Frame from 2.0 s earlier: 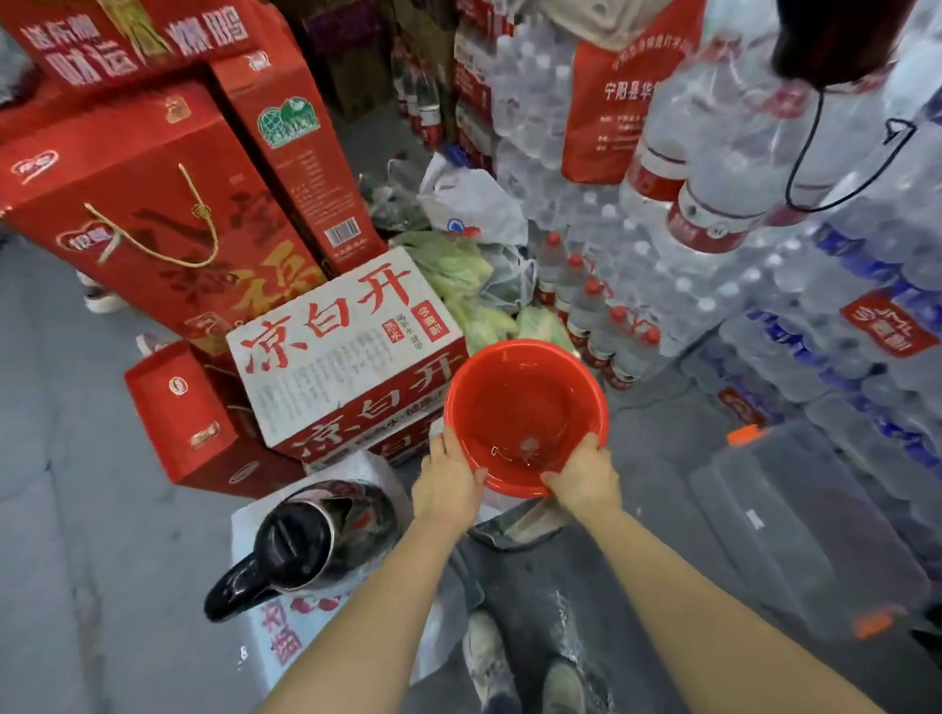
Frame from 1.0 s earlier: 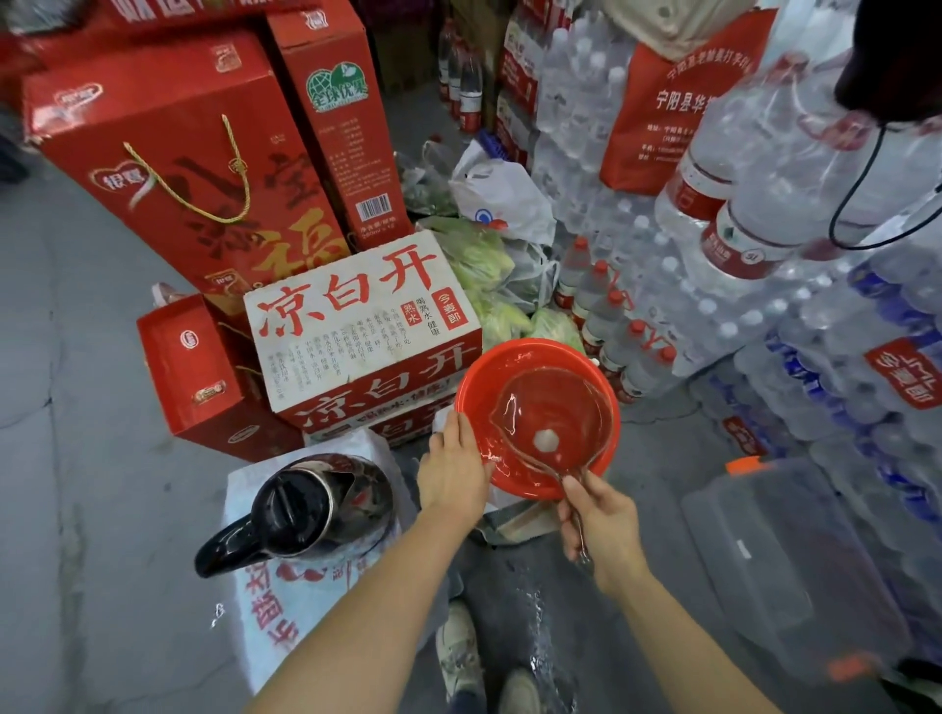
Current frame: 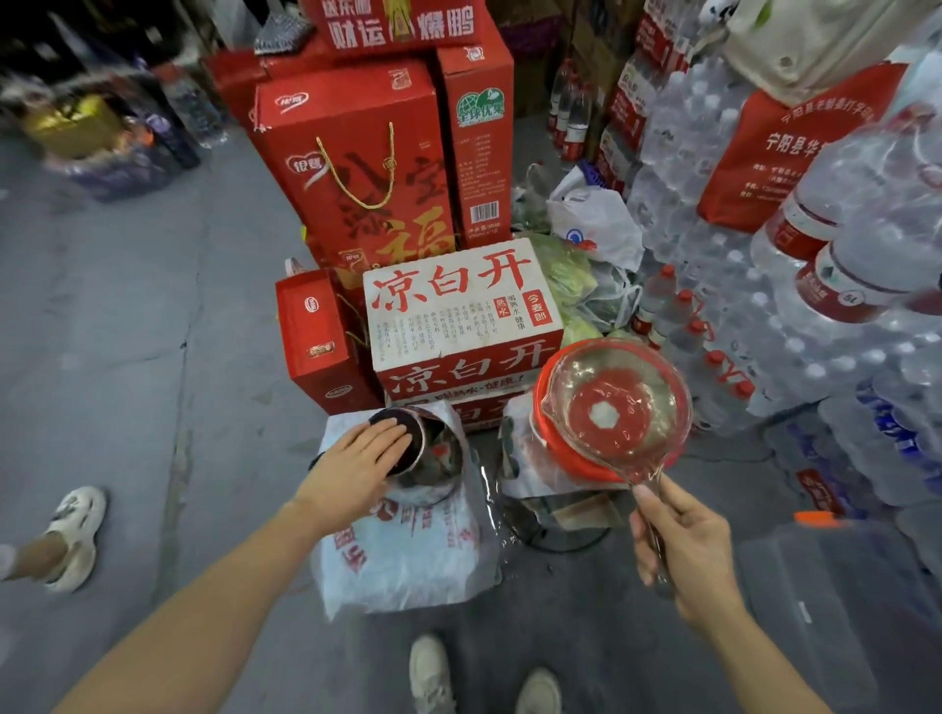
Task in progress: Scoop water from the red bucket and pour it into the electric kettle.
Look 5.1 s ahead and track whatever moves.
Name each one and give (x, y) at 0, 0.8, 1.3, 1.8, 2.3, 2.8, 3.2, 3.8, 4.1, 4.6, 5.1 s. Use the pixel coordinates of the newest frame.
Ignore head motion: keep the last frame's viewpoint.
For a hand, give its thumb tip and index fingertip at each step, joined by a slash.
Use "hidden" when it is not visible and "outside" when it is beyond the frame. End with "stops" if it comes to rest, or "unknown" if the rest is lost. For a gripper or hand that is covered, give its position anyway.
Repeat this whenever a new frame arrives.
steel electric kettle with black lid and handle: (415, 453) (408, 452) (395, 454) (397, 454) (396, 457) (397, 456) (396, 457) (400, 456) stops
clear plastic water scoop: (615, 409) (503, 432) (465, 425) (475, 419) (467, 410) (450, 412) (434, 410) (429, 403) (621, 410) (603, 412) (614, 412)
left hand: (378, 488)/(397, 437) (374, 474)/(352, 402) (337, 484)/(309, 408) (342, 485)/(312, 408) (334, 490)/(302, 412) (332, 491)/(300, 414) (329, 487)/(298, 415) (329, 488)/(290, 416) (332, 490)/(293, 418) (340, 476)/(294, 415) (329, 461)/(302, 418)
right hand: (635, 488)/(628, 464) (492, 530)/(489, 507) (448, 514)/(458, 476) (458, 508)/(477, 467) (453, 499)/(472, 457) (439, 501)/(468, 454) (429, 498)/(452, 451) (438, 508)/(449, 457) (620, 462)/(649, 428) (610, 443)/(618, 417) (631, 470)/(655, 452)

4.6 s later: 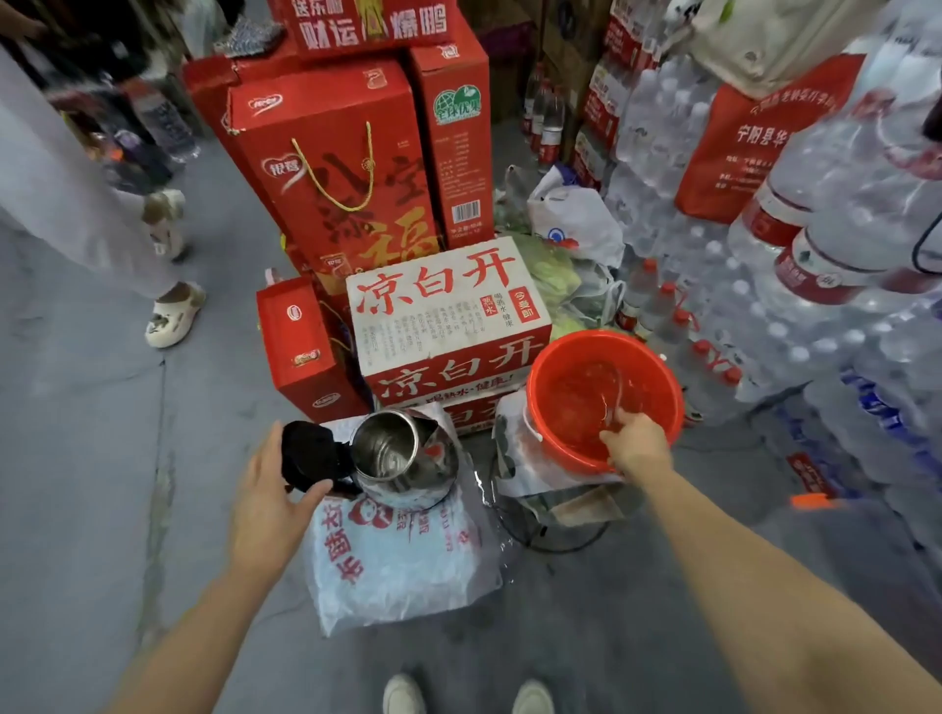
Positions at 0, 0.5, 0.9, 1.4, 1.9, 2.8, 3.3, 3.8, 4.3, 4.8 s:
steel electric kettle with black lid and handle: (400, 458) (396, 458) (385, 464) (371, 465) (363, 467) (364, 467) (364, 467) (376, 464) (399, 454) (399, 452)
clear plastic water scoop: (596, 403) (607, 402) (557, 386) (460, 402) (440, 402) (416, 396) (383, 393) (510, 370) (599, 403) (594, 405)
left hand: (332, 481)/(281, 421) (320, 466)/(289, 423) (327, 465)/(293, 414) (331, 463)/(293, 410) (329, 463)/(292, 412) (330, 465)/(295, 412) (330, 464)/(295, 412) (325, 466)/(293, 414) (330, 465)/(308, 414) (335, 465)/(309, 416)
right hand: (605, 433)/(611, 407) (629, 457)/(651, 438) (581, 469)/(609, 433) (481, 489)/(508, 438) (462, 485)/(487, 434) (442, 480)/(457, 425) (441, 508)/(423, 447) (520, 457)/(546, 406) (637, 443)/(626, 386) (621, 447)/(642, 422)

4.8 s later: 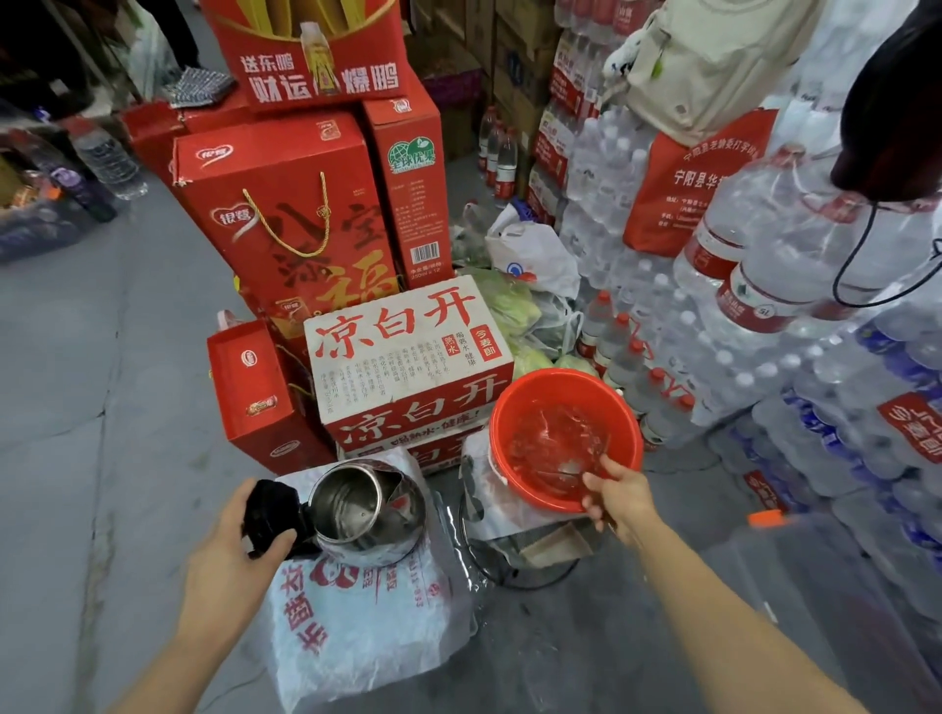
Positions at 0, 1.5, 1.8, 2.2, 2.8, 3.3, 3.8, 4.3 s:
steel electric kettle with black lid and handle: (362, 511) (326, 531) (324, 530) (325, 529) (323, 529) (322, 533) (328, 531) (350, 519)
clear plastic water scoop: (559, 445) (393, 464) (387, 461) (375, 455) (359, 455) (354, 452) (458, 455) (556, 455)
left hand: (293, 532)/(263, 481) (287, 534)/(243, 470) (285, 537)/(242, 472) (286, 538)/(245, 471) (285, 537)/(250, 470) (284, 539)/(247, 469) (284, 541)/(245, 477) (297, 538)/(257, 477)
right hand: (587, 486)/(606, 459) (425, 550)/(457, 484) (423, 545)/(447, 479) (418, 539)/(435, 472) (411, 557)/(405, 485) (402, 543)/(410, 472) (462, 547)/(510, 499) (558, 502)/(591, 488)

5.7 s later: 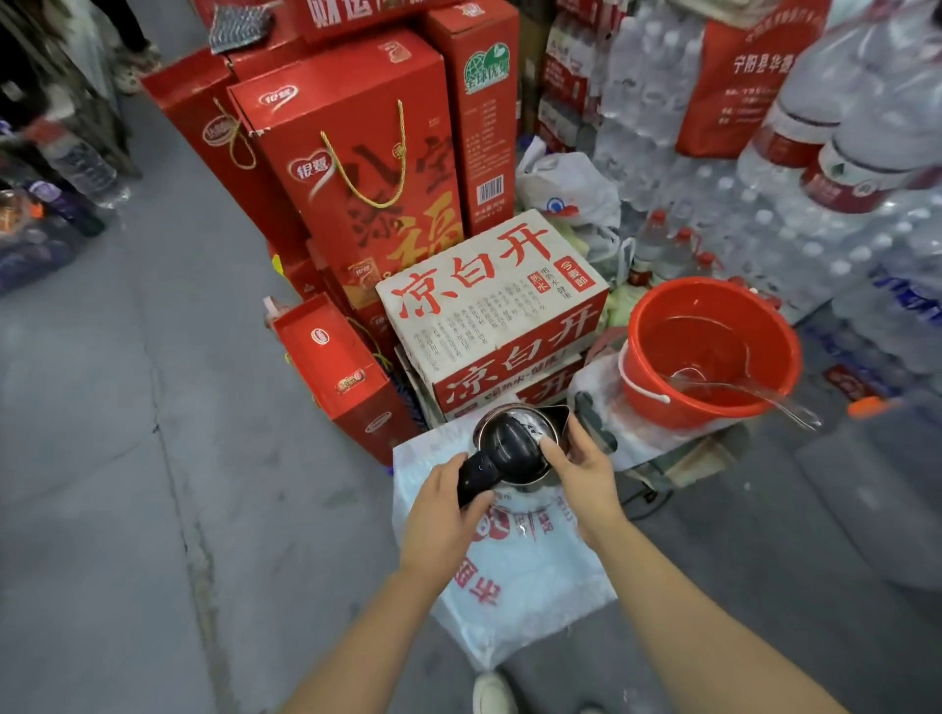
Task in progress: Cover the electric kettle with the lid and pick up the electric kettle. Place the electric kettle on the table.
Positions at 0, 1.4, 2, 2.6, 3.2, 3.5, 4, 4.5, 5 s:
steel electric kettle with black lid and handle: (517, 449) (616, 430) hidden hidden hidden hidden hidden hidden hidden
left hand: (495, 487)/(478, 452) (597, 460)/(549, 414) unknown
right hand: (538, 441)/(565, 412) (698, 418)/(678, 371) unknown

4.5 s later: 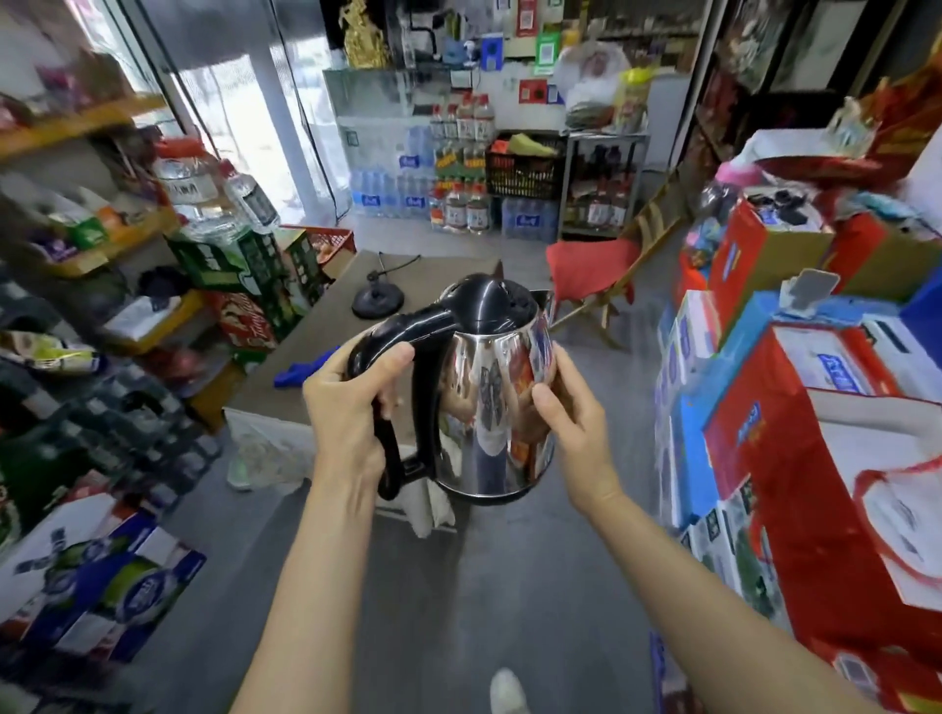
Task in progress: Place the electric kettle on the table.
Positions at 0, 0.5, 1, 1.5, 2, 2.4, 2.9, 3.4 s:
steel electric kettle with black lid and handle: (490, 390) (485, 241) (426, 215) (386, 225) (373, 241) (366, 245) (370, 244) (372, 251)
left hand: (408, 348)/(396, 335) (437, 213)/(425, 208) (396, 193)/(381, 194) (358, 208)/(343, 210) (356, 233)/(338, 230) (345, 250)/(328, 246) (350, 246)/(339, 257) (350, 256)/(338, 261)
right hand: (529, 383)/(538, 340) (507, 238)/(511, 225) (442, 215)/(437, 202) (395, 213)/(383, 217) (383, 228)/(372, 233) (370, 231)/(359, 231) stops

